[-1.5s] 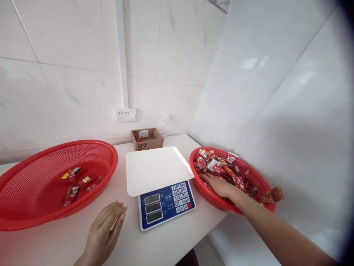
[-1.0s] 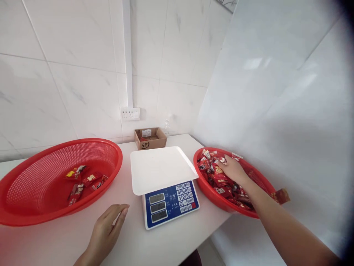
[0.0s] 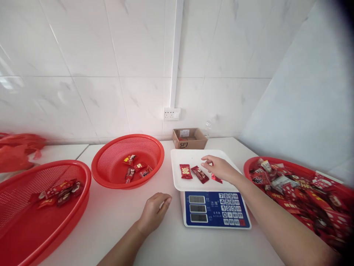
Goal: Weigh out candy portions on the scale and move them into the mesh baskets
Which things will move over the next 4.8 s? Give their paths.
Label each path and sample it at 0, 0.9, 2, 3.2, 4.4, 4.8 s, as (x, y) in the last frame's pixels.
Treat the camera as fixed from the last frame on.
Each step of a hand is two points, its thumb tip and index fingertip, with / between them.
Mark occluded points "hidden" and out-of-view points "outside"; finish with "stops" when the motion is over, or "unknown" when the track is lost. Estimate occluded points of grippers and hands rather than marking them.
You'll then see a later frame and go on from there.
red candy packet with white label: hidden hidden hidden hidden (213, 175) (192, 176)
shiny red candy packet: hidden hidden hidden hidden (227, 188) (206, 180)
right hand: (202, 163)/(200, 161) (194, 172)/(191, 165) (287, 184)/(283, 171) (294, 218)/(287, 207) (219, 171)/(218, 174) (197, 167)/(198, 168)

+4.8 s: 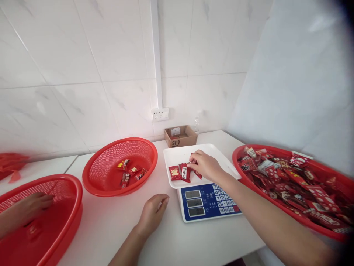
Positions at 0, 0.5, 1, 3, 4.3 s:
shiny red candy packet: (199, 174) (209, 177) (216, 179) hidden hidden
right hand: (189, 163)/(191, 164) (198, 166)/(196, 169) (203, 163)/(200, 160) (276, 190)/(276, 189) (196, 164)/(195, 156)

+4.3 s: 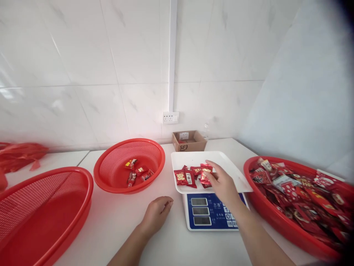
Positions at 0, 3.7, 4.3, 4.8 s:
left hand: (170, 202)/(174, 204) (197, 187)/(190, 166) (198, 178)/(193, 161) (170, 164)/(168, 153)

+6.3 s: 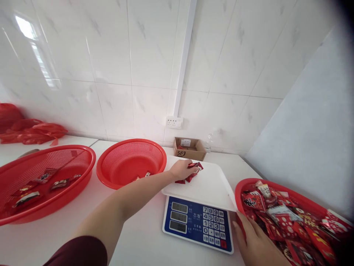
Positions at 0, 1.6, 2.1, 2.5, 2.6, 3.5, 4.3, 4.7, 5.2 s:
handful of red candy packets: (191, 171) (141, 161) (147, 172) (140, 175) stops
large orange-red snack packet: hidden hidden hidden hidden hidden hidden (299, 225) (292, 217) (289, 212)
left hand: (198, 169)/(191, 171) (150, 161)/(148, 158) (150, 181)/(152, 171) unknown

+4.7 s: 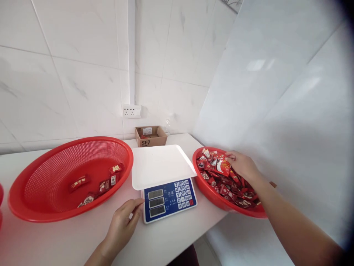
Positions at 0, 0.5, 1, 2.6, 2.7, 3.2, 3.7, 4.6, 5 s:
large orange-red snack packet: (223, 166) (222, 164) (210, 158) (143, 169) stops
right hand: (227, 158)/(223, 156) (228, 157)/(224, 155) (216, 151)/(212, 149) (235, 169)/(229, 163) (235, 164)/(229, 157) (227, 157)/(224, 151) (211, 177)/(204, 171) (211, 182)/(206, 176) (217, 170)/(212, 166)

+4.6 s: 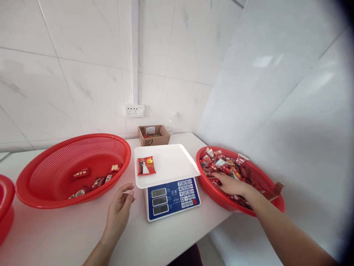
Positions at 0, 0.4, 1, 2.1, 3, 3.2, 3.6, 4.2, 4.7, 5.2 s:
flat red packet with round logo: hidden (216, 172) (161, 178) stops
small red and white candy packet: hidden (221, 167) (167, 160) (159, 165) (159, 165) (159, 165) (159, 165) (159, 165) (159, 165) hidden
red packet with white dots: hidden hidden hidden hidden (222, 167) (198, 162) (168, 169) stops
red candy packet with cream print: hidden hidden hidden hidden hidden hidden hidden (179, 168) (163, 161) (159, 169)
right hand: (215, 182)/(209, 175) (221, 170)/(216, 165) (166, 168)/(162, 162) (201, 167)/(197, 165) (227, 166)/(223, 165) (202, 159)/(199, 159) (170, 163)/(167, 163) (170, 157)/(170, 159) (160, 161)/(158, 159) (210, 176)/(209, 172)

